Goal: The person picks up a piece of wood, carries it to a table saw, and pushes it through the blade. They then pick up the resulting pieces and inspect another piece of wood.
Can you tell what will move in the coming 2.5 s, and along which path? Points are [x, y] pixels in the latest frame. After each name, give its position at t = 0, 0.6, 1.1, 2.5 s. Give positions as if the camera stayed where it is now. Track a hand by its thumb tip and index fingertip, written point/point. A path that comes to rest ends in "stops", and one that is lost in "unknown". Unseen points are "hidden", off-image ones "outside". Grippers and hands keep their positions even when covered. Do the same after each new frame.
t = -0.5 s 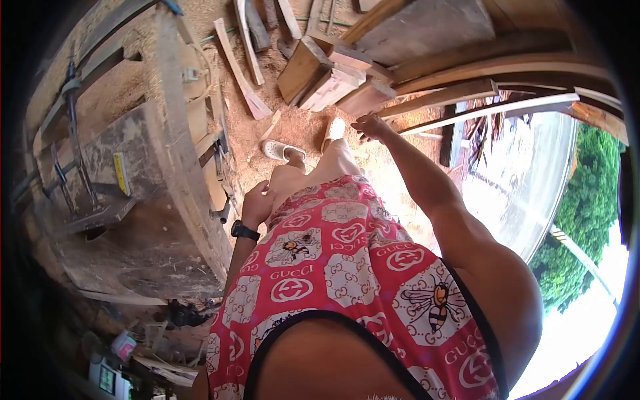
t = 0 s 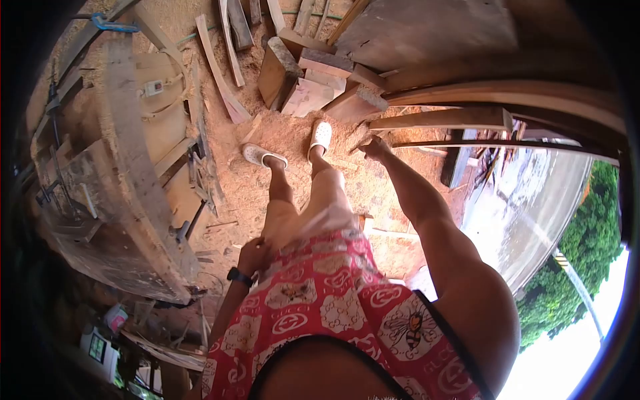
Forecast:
short reddish-brown wooden board: [356, 105] [348, 108] [331, 140] [161, 275]
left hand: [269, 240]/[263, 236] [279, 260]/[280, 260] [284, 253]/[282, 250] [174, 281]/[170, 262]
right hand: [358, 144]/[371, 132] [367, 124]/[382, 102] [347, 147]/[338, 136] [204, 246]/[196, 216]

